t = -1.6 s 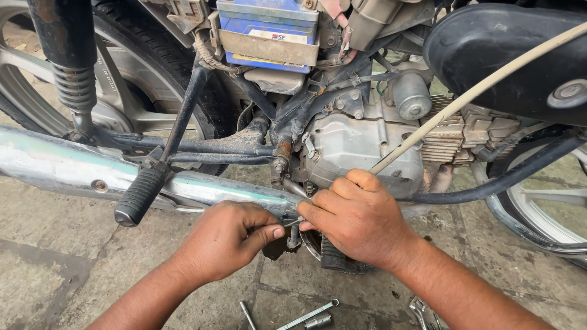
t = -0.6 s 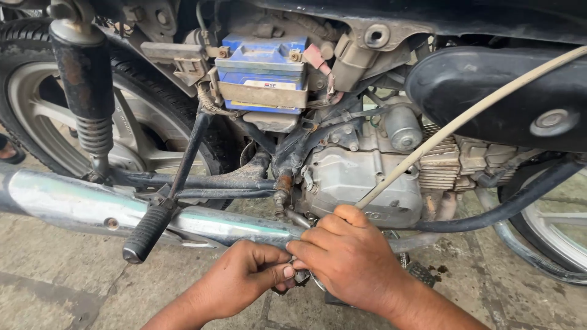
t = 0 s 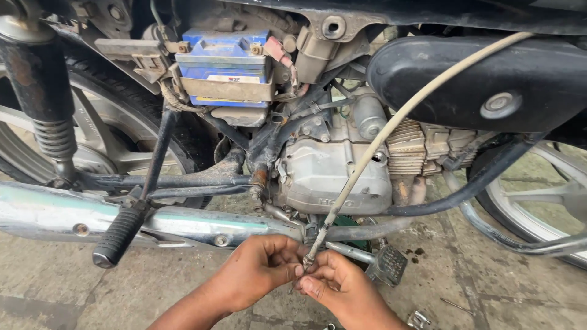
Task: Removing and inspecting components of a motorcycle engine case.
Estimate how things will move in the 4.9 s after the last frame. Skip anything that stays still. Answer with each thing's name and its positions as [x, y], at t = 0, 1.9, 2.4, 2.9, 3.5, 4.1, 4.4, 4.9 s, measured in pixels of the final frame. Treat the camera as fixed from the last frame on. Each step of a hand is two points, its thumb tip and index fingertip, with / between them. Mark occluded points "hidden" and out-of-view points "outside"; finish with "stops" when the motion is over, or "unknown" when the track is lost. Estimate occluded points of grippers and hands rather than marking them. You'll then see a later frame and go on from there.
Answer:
beige clutch cable: [385, 132] [409, 134] [407, 144] [395, 135] [371, 131] [369, 134] [369, 129] [375, 126]
left hand: [301, 273]/[305, 266] [396, 308]/[397, 311] [393, 307]/[391, 314] [390, 282]/[397, 301] [355, 172]/[364, 208] [349, 169]/[359, 205] [352, 169]/[365, 204] [354, 180]/[368, 222]

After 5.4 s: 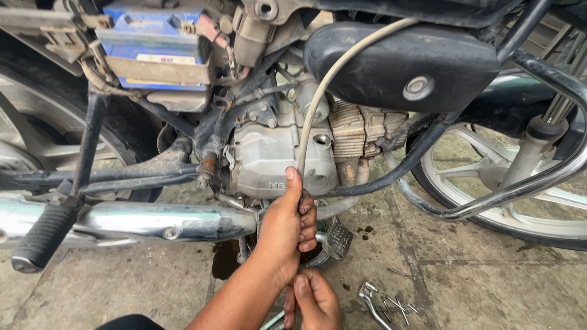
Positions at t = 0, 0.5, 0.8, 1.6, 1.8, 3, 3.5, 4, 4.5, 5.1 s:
beige clutch cable: [311, 112] [310, 110] [311, 120] [303, 111] [303, 111] [303, 117] [304, 123] [302, 116] [307, 116] [303, 122]
right hand: [301, 277]/[289, 283] [303, 268]/[290, 271] [302, 281]/[291, 288] [299, 264]/[286, 269] [293, 279]/[281, 282] [298, 274]/[286, 271] [305, 286]/[294, 290] [306, 275]/[291, 275] [309, 274]/[298, 270] [301, 277]/[290, 277]

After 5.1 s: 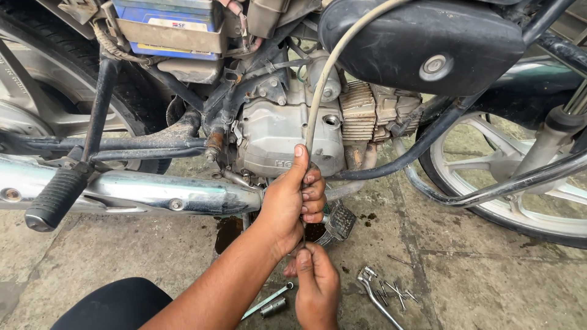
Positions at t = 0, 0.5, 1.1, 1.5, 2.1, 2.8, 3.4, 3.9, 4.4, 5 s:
beige clutch cable: [317, 96] [322, 108] [324, 105] [320, 102] [317, 103] [322, 97] [322, 99] [321, 97] [328, 100] [340, 96]
left hand: [297, 146]/[307, 183] [301, 148]/[308, 184] [303, 148]/[310, 184] [302, 146]/[312, 183] [299, 146]/[308, 182] [300, 145]/[310, 182] [304, 147]/[315, 184] [301, 144]/[311, 182] [308, 148]/[318, 186] [313, 158]/[322, 195]
right hand: [304, 252]/[292, 252] [300, 255]/[288, 256] [302, 244]/[290, 248] [311, 231]/[299, 237] [304, 235]/[292, 239] [307, 235]/[294, 243] [311, 237]/[298, 243] [306, 240]/[293, 244] [305, 253]/[292, 255] [311, 247]/[299, 252]

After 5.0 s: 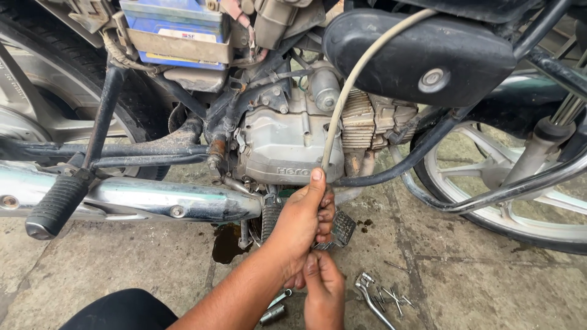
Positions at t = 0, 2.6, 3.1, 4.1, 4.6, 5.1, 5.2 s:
beige clutch cable: [339, 108] [346, 104] [344, 96] [341, 110] [333, 111] [333, 118] [337, 116]
left hand: [314, 169]/[323, 205] [317, 157]/[331, 187] [315, 153]/[328, 183] [316, 167]/[324, 203] [314, 175]/[326, 209] stops

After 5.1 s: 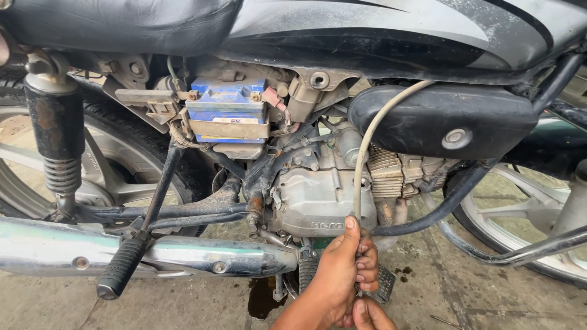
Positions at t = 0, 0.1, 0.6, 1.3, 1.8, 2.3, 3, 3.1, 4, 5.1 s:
beige clutch cable: [360, 158] [366, 156] [366, 156] [360, 155] [361, 157] [363, 162] [326, 132] stops
left hand: [347, 215]/[360, 251] [349, 216]/[361, 252] [350, 218]/[359, 252] [344, 212]/[356, 247] [344, 207]/[357, 237] [349, 233]/[353, 249] [263, 224]/[272, 228] [266, 221]/[272, 223] [274, 221]/[281, 226] [272, 220]/[275, 226]
right hand: [362, 304]/[348, 312] [358, 302]/[345, 310] [351, 304]/[336, 309] [350, 299]/[336, 304] [356, 302]/[335, 303] [361, 291]/[349, 286] [351, 205]/[365, 179] [353, 201]/[366, 179] [347, 211]/[361, 184] [349, 210]/[362, 186]

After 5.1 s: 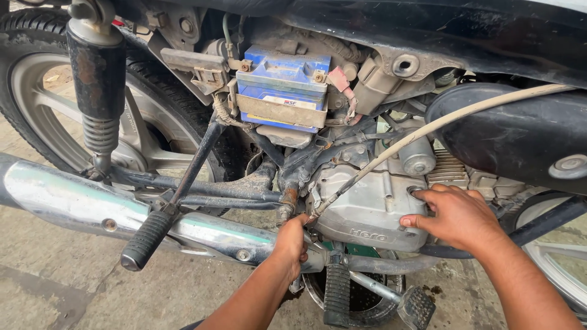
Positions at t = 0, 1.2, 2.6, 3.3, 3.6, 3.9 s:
silver Hero engine cover: [369, 209] [365, 210] [375, 218] [372, 221] [379, 229] [382, 231]
left hand: [307, 218]/[308, 225] [305, 198]/[318, 222] [313, 207]/[316, 226] [311, 207]/[312, 233] [310, 218]/[308, 247] [319, 226]/[312, 248]
right hand: [401, 224]/[418, 198] [391, 209]/[413, 200] [431, 225]/[445, 199] [403, 247]/[435, 208] [413, 256]/[445, 217] [429, 251]/[450, 223]

